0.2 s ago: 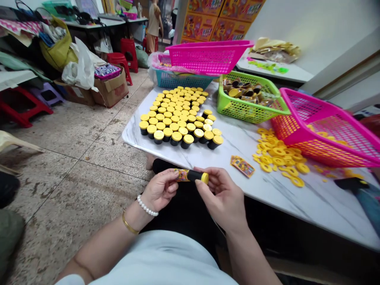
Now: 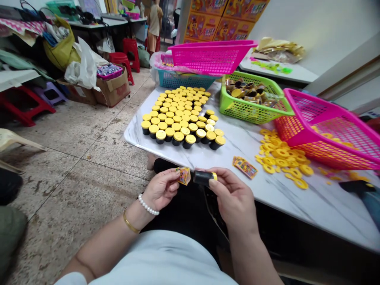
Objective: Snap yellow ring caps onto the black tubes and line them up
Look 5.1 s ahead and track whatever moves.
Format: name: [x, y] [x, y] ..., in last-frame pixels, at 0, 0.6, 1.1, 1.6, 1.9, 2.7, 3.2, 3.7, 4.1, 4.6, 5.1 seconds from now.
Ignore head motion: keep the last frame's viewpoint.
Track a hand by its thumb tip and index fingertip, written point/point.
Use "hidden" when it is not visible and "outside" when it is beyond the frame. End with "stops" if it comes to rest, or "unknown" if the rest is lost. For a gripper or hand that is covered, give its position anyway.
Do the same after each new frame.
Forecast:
black tube with yellow cap: [205, 178] [198, 180] [189, 190] [192, 196] [186, 190] [185, 193] [181, 192] [182, 191] [184, 193] [182, 199] [184, 203]
colorful printed label sleeve: [184, 176] [186, 177] [177, 187] [184, 192] [184, 189] [183, 191] [179, 190] [179, 189] [182, 191] [181, 199] [184, 202]
left hand: [183, 174]/[183, 173] [182, 172]/[184, 179] [187, 193]/[186, 184] [191, 191]/[189, 189] [196, 193]/[192, 185] [187, 190]/[185, 185] [184, 185]/[179, 189] [184, 185]/[180, 187] [186, 195]/[187, 191] [184, 188]/[180, 197] [185, 188]/[183, 200]
right hand: [205, 177]/[205, 172] [195, 180]/[200, 176] [193, 196]/[192, 183] [199, 202]/[196, 191] [195, 197]/[193, 190] [187, 196]/[188, 195] [183, 200]/[188, 191] [182, 200]/[188, 191] [187, 198]/[186, 198] [184, 200]/[184, 191] [187, 201]/[185, 194]

